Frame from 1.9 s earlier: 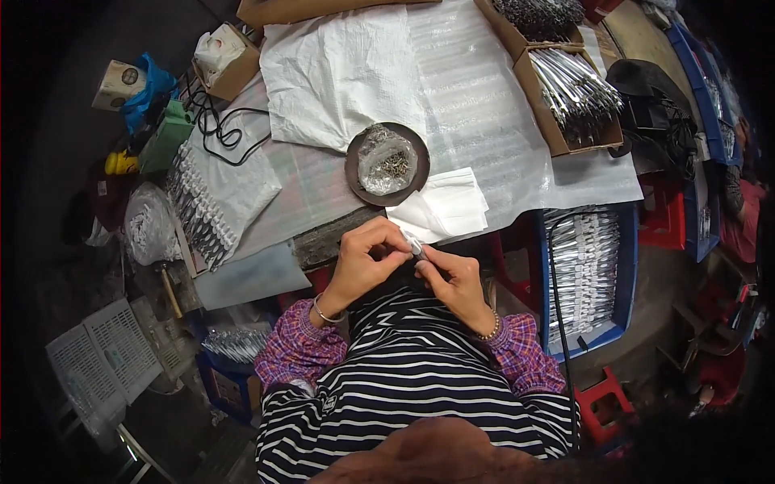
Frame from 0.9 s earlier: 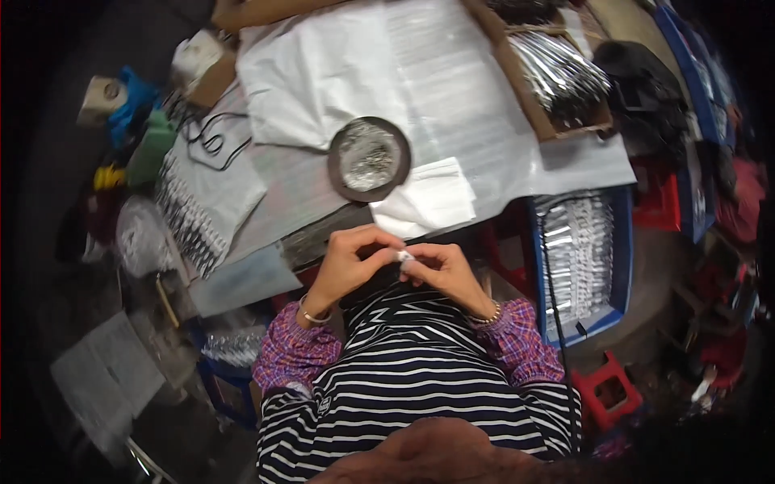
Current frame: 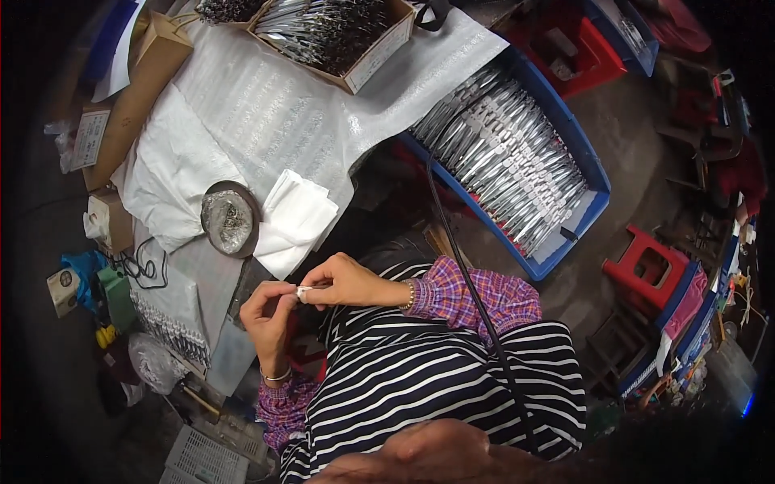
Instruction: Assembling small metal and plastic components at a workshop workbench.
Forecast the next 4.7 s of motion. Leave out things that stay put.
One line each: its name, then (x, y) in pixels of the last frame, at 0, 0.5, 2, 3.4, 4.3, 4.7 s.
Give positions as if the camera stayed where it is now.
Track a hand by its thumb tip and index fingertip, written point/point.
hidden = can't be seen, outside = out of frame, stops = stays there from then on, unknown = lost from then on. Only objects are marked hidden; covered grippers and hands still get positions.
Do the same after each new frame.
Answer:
metal compass with white plastic head: (305, 292) (300, 295) (189, 340) hidden hidden hidden
left hand: (293, 295)/(291, 290) (298, 301)/(297, 289) (193, 338)/(184, 333) (212, 323)/(203, 314) (221, 308)/(215, 301) (255, 302)/(252, 292)
right hand: (304, 298)/(304, 298) (307, 299)/(302, 295) (352, 263)/(350, 262) (323, 46)/(308, 17) outside (491, 74)/(478, 91)

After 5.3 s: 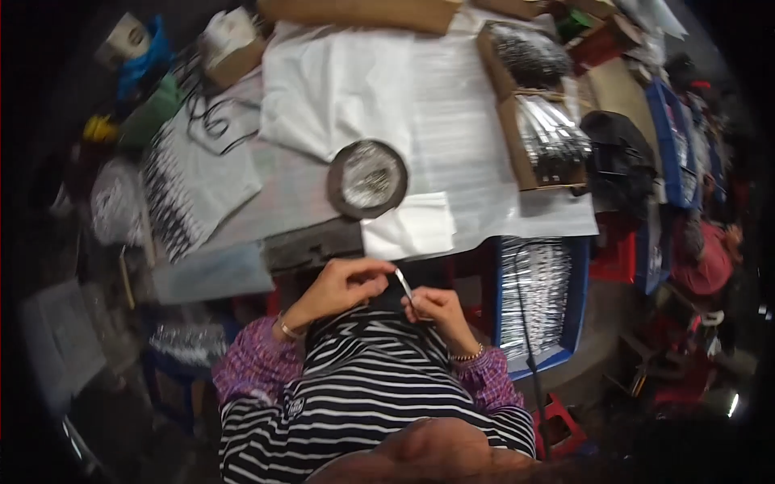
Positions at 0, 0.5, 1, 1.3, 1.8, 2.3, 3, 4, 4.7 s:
slim metal compass leg: (404, 286) (378, 283) (376, 283) (379, 282) (371, 274) (345, 279) (342, 291) (344, 289) (342, 277)
second slim metal compass leg: hidden hidden hidden hidden hidden hidden hidden (207, 258) (290, 281)
left hand: (378, 288)/(389, 272) (370, 261)/(372, 263) (374, 268)/(374, 272) (378, 270)/(376, 272) (366, 281)/(365, 271) (227, 320)/(225, 319) (224, 341)/(221, 336) (205, 253)/(213, 245) (292, 280)/(298, 275)
right hand: (415, 299)/(405, 304) (387, 283)/(379, 276) (383, 291)/(376, 286) (383, 288)/(377, 287) (373, 283)/(375, 290) (353, 288)/(349, 285) (351, 298)/(346, 293) (350, 297)/(343, 294) (346, 286)/(339, 278)

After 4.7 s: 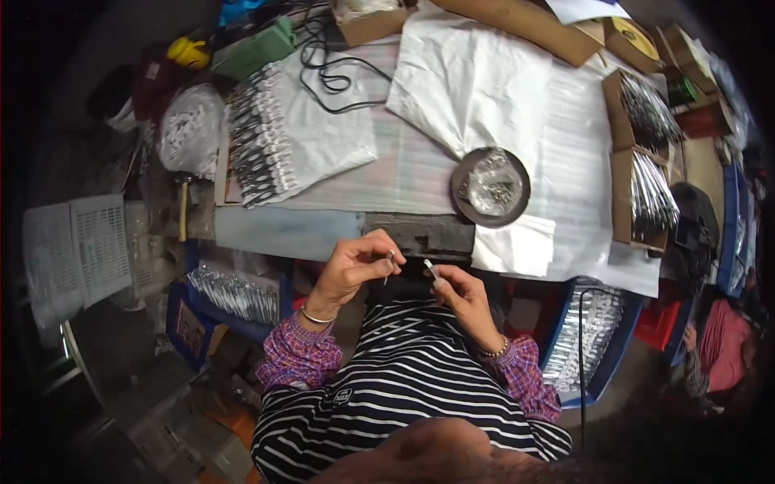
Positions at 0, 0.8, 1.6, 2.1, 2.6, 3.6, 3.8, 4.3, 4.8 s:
slim metal compass leg: (434, 272) (432, 275) (431, 291) (432, 297) (433, 285) (430, 280) stops
second slim metal compass leg: (390, 265) (426, 275) (428, 291) (429, 298) (431, 287) (426, 281) stops
left hand: (393, 264)/(399, 261) (421, 273)/(427, 262) (422, 274)/(427, 261) (424, 277)/(432, 261) (429, 285)/(431, 271) (209, 134)/(202, 121) (214, 139)/(212, 126) (206, 117)/(205, 111) (185, 118)/(184, 115)
right hand: (436, 283)/(429, 272) (433, 287)/(428, 268) (431, 290)/(418, 280) (431, 297)/(418, 284) (432, 299)/(429, 277) (428, 291)/(430, 273) stops

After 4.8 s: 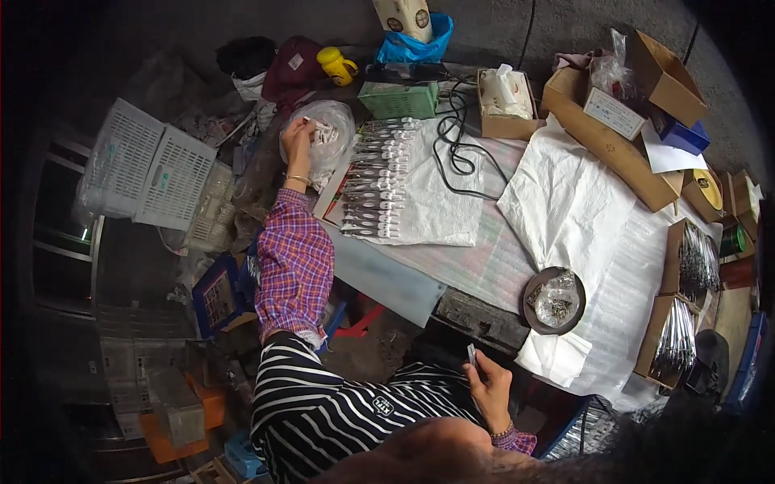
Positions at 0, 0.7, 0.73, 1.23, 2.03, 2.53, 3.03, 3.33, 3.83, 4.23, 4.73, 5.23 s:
left hand: (312, 125)/(312, 121) (300, 128)/(299, 119) (301, 129)/(300, 120) (299, 132)/(300, 129) (304, 128)/(308, 120) (324, 110)/(322, 109) (340, 110)/(338, 109) (320, 116)/(314, 117) (321, 111)/(317, 114) (320, 118)/(325, 109) (348, 115)/(347, 115) (367, 121)/(364, 116)

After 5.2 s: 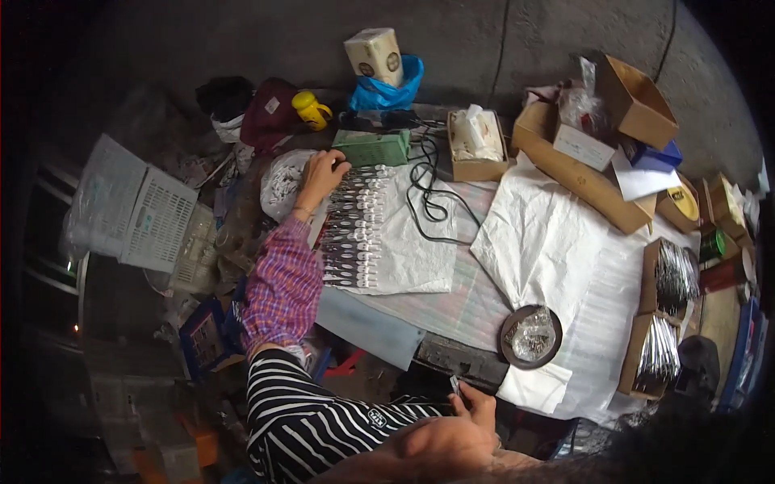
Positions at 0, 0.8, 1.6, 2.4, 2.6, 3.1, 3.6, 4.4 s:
slim metal compass leg: (457, 386) (488, 380) (484, 378) (480, 386) (477, 388) (477, 385) (495, 385) (496, 394)
second slim metal compass leg: (454, 387) (485, 380) (482, 380) hidden hidden hidden (493, 385) hidden
white plastic compass head: hidden (470, 354) (475, 367) (473, 380) (472, 382) (471, 379) (492, 374) (494, 386)
left hand: (346, 167)/(343, 161) (465, 352)/(475, 349) (478, 360)/(480, 364) (465, 382)/(476, 376) (466, 385)/(476, 379) (465, 378)/(477, 374) (479, 357)/(495, 348) (527, 336)/(533, 335)
right hand: (452, 398)/(460, 386) (486, 395)/(495, 377) (485, 393)/(494, 376) (479, 401)/(487, 381) (476, 402)/(484, 383) (478, 401)/(485, 379) (488, 393)/(498, 379) (494, 401)/(498, 392)

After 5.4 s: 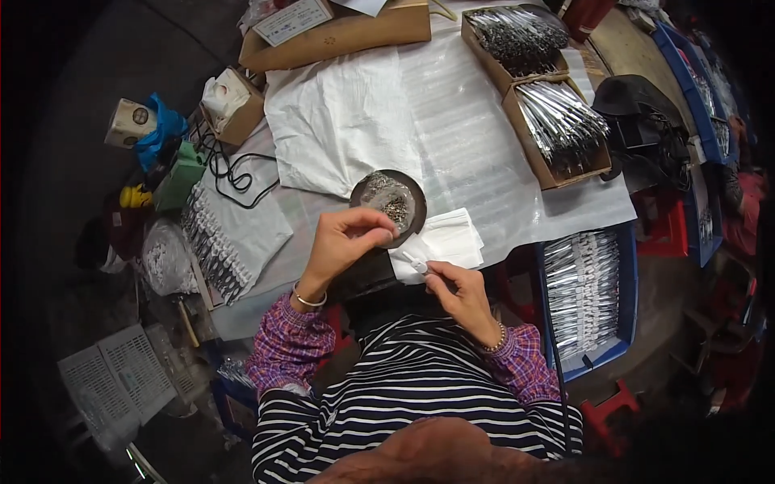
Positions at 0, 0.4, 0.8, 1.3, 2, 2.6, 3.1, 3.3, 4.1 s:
slim metal compass leg: (427, 272) (423, 274) (421, 276) (417, 283) (419, 284) (423, 282) (425, 281) (427, 280) (428, 274)
left hand: (387, 234)/(391, 229) (405, 274)/(406, 265) (405, 275)/(406, 267) (405, 282)/(409, 261) (409, 283)/(412, 272) (411, 279)/(414, 270) (394, 212)/(396, 203) (393, 213)/(395, 206) (386, 246)/(393, 237)
right hand: (429, 279)/(426, 267) (425, 282)/(422, 269) (422, 286)/(420, 270) (421, 294)/(418, 278) (421, 296)/(420, 277) (425, 291)/(421, 279) (426, 289)/(422, 275) (427, 289)/(423, 276) (428, 282)/(422, 269)

